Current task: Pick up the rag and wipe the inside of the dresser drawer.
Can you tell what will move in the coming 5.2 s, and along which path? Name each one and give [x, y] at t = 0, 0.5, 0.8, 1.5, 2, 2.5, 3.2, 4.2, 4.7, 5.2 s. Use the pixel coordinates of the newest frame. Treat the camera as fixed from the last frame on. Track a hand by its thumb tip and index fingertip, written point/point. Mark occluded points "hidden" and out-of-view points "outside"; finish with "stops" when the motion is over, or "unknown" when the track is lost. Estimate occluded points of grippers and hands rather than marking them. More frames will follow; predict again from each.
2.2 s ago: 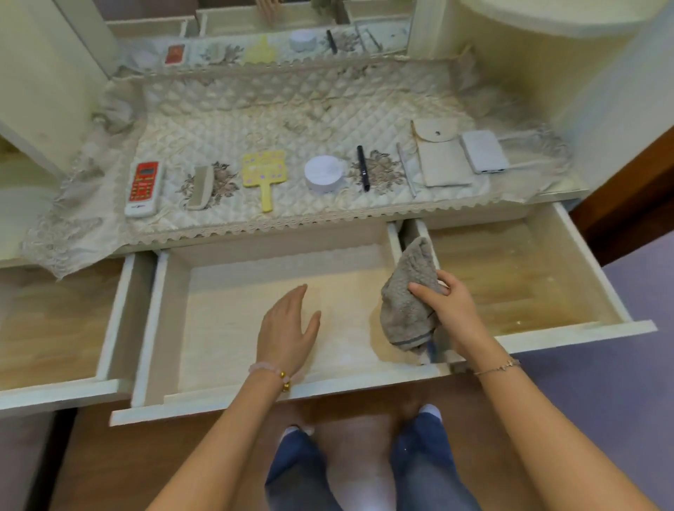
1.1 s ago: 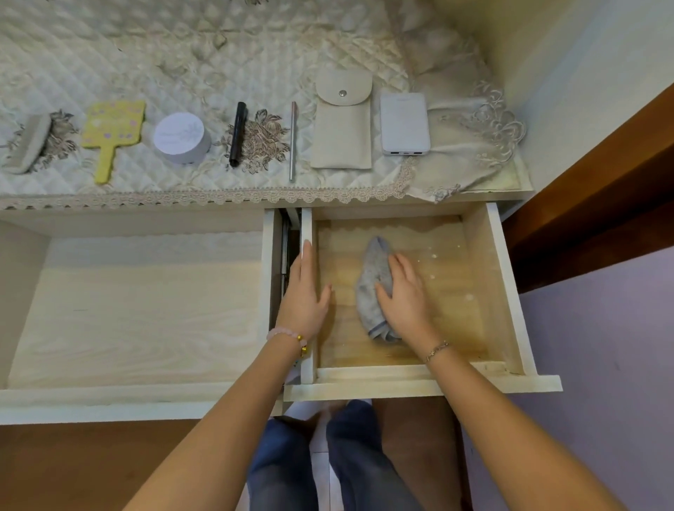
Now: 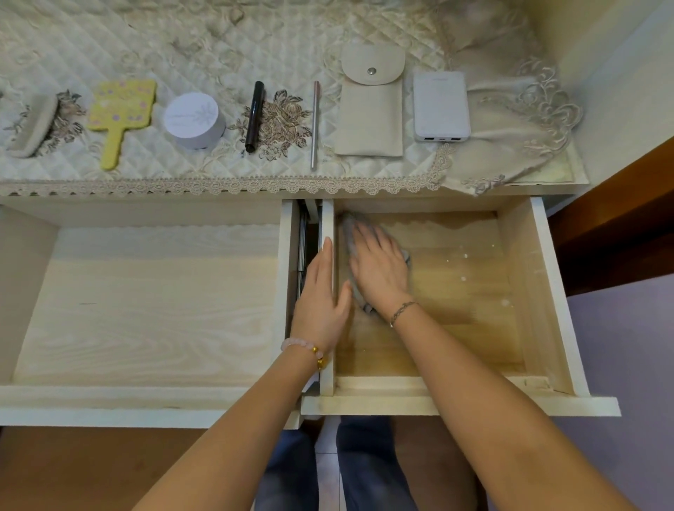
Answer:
gray rag: [355, 263] [458, 265] [431, 270] [434, 296] [399, 325] [359, 348] [474, 308] [408, 293] [406, 298] [448, 284]
right hand: [355, 255]/[357, 231] [466, 248]/[480, 225] [428, 268]/[434, 241] [436, 289]/[438, 253] [400, 329]/[390, 293] [386, 360]/[358, 349] [485, 291]/[482, 264] [414, 281]/[426, 263] [401, 282]/[417, 273] [452, 270]/[464, 255]

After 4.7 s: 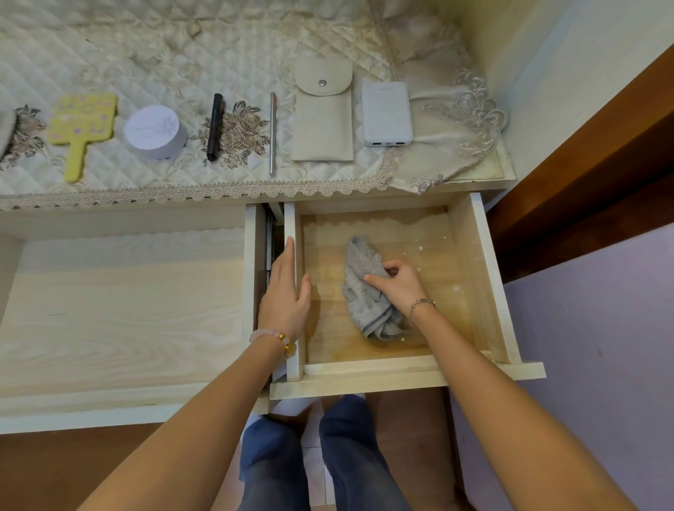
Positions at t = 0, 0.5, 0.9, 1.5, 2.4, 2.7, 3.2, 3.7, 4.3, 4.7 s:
gray rag: [368, 290] [398, 272] [407, 257] [244, 262] outside hidden hidden hidden hidden hidden
left hand: [307, 270]/[289, 233] [315, 270]/[290, 232] [263, 270]/[248, 225] outside unknown
right hand: [362, 275]/[377, 266] [401, 261]/[414, 247] [413, 247]/[424, 225] [194, 260]/[216, 222] unknown

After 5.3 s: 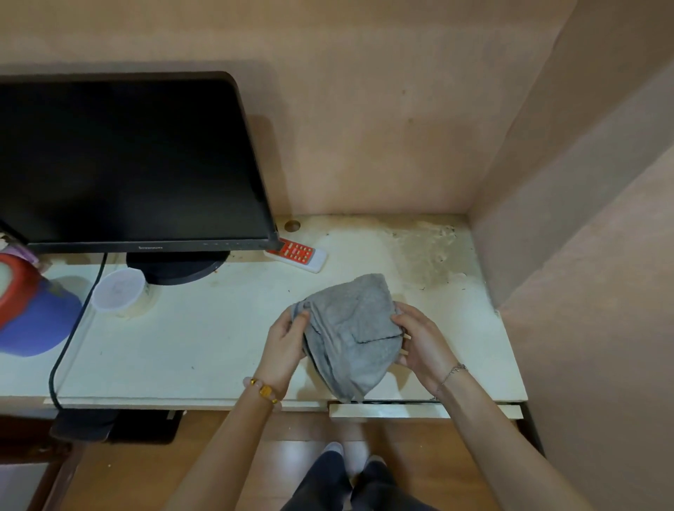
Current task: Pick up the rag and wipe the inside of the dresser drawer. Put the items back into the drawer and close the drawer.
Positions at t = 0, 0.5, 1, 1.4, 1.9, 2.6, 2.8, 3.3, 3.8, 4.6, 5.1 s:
gray rag: [352, 333] [343, 337] [350, 355] [351, 339] [357, 349] [357, 349] [357, 349] [357, 349] [357, 349] hidden hidden
left hand: [306, 311]/[321, 306] [325, 318]/[323, 316] [307, 335]/[317, 314] [308, 317]/[312, 301] [298, 294]/[297, 279] [347, 264]/[335, 235] [399, 249]/[389, 216] [478, 329]/[491, 289] outside unknown
right hand: [390, 313]/[380, 303] [366, 314]/[374, 336] [385, 335]/[383, 343] [386, 326]/[384, 327] [400, 305]/[412, 286] [474, 279]/[497, 243] [541, 291]/[573, 257] outside unknown

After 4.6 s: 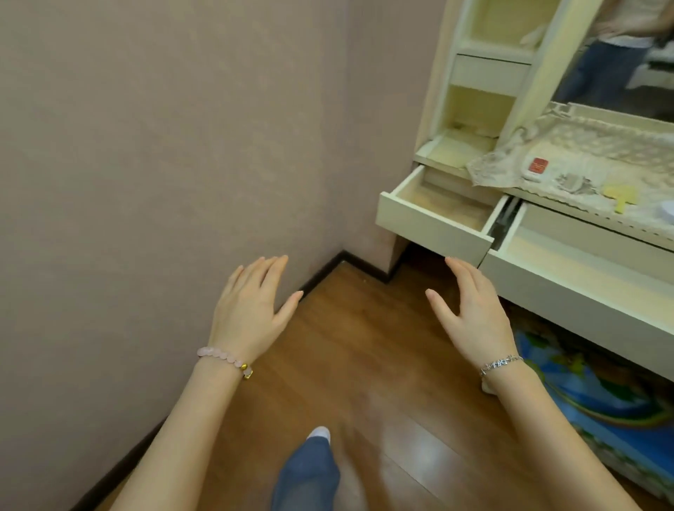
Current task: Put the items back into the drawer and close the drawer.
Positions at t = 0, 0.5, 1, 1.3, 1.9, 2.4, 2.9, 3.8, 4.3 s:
red and white remote with display: [536, 169] [536, 169] [536, 169] [536, 169] [536, 169] [536, 169] [537, 169] [553, 160] [633, 184]
left hand: [296, 291]/[280, 264] [344, 199]/[341, 186] [413, 170]/[409, 162] [442, 165]/[436, 161] [474, 161]/[470, 160] [511, 164]/[509, 160] [544, 179]/[527, 173] [552, 168]/[547, 167] [633, 192]/[624, 191]
right hand: [429, 288]/[446, 255] [443, 227]/[470, 211] [489, 194]/[510, 184] [507, 187]/[525, 181] [525, 184]/[543, 181] [547, 179]/[566, 175] [557, 187]/[575, 185] [598, 193]/[622, 189] outside

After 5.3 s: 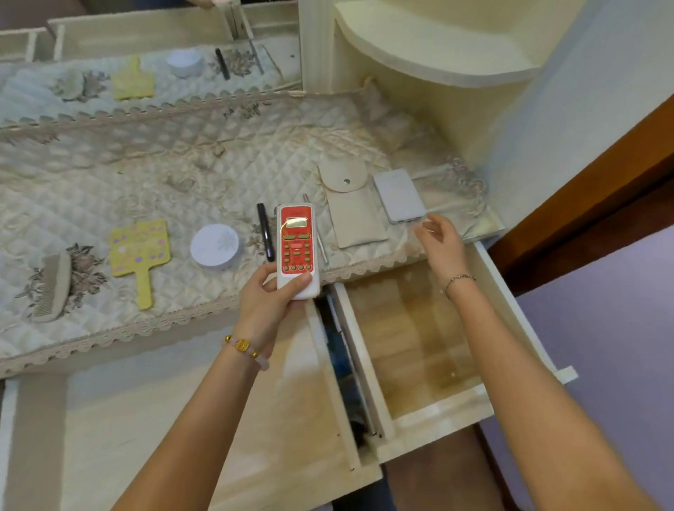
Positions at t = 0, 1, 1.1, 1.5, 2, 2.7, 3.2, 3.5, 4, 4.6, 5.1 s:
red and white remote with display: [297, 250] [315, 241] [310, 244] [303, 250] [284, 255] [16, 482] outside outside outside outside outside
white power bank: [399, 195] [396, 196] [396, 198] [395, 201] [408, 219] [223, 357] outside outside outside outside outside
left hand: [308, 275]/[296, 262] [331, 263]/[314, 251] [327, 266]/[310, 254] [321, 272]/[303, 262] [304, 281]/[285, 268] [57, 507]/[31, 496] outside outside outside outside outside
right hand: [417, 224]/[426, 212] [405, 208]/[410, 205] [405, 211]/[412, 207] [404, 218]/[406, 216] [420, 237]/[419, 236] [242, 381]/[234, 370] outside outside outside outside outside

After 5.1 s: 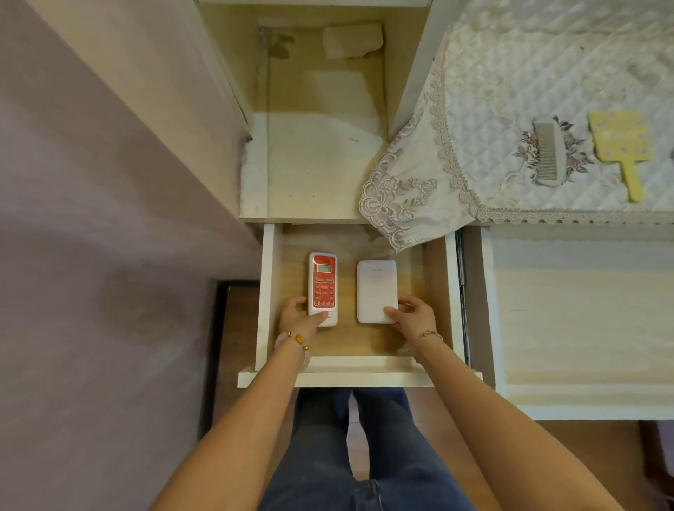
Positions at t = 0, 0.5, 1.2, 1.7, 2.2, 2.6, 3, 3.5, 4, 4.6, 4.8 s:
beige comb: [550, 153] [550, 153] [550, 153] [550, 153] [550, 153] [550, 153] [550, 153] [550, 153] [550, 153] [571, 155] [586, 155]
yellow hand mirror: [620, 142] [620, 142] [620, 142] [620, 142] [620, 142] [620, 142] [620, 142] [620, 142] [620, 142] [629, 146] [644, 145]
left hand: [327, 315]/[309, 302] [325, 313]/[311, 304] [321, 288]/[311, 252] [430, 281]/[412, 222] [603, 343]/[574, 272] outside/[657, 307] outside/[648, 262] [625, 212]/[582, 180] [570, 165]/[531, 149] [571, 171]/[542, 167] [585, 175]/[555, 168]
right hand: [387, 307]/[394, 297] [390, 306]/[396, 298] [436, 277]/[456, 243] [574, 310]/[628, 273] outside outside outside outside [640, 179]/[646, 171] [635, 191]/[639, 194] [654, 192]/[653, 190]

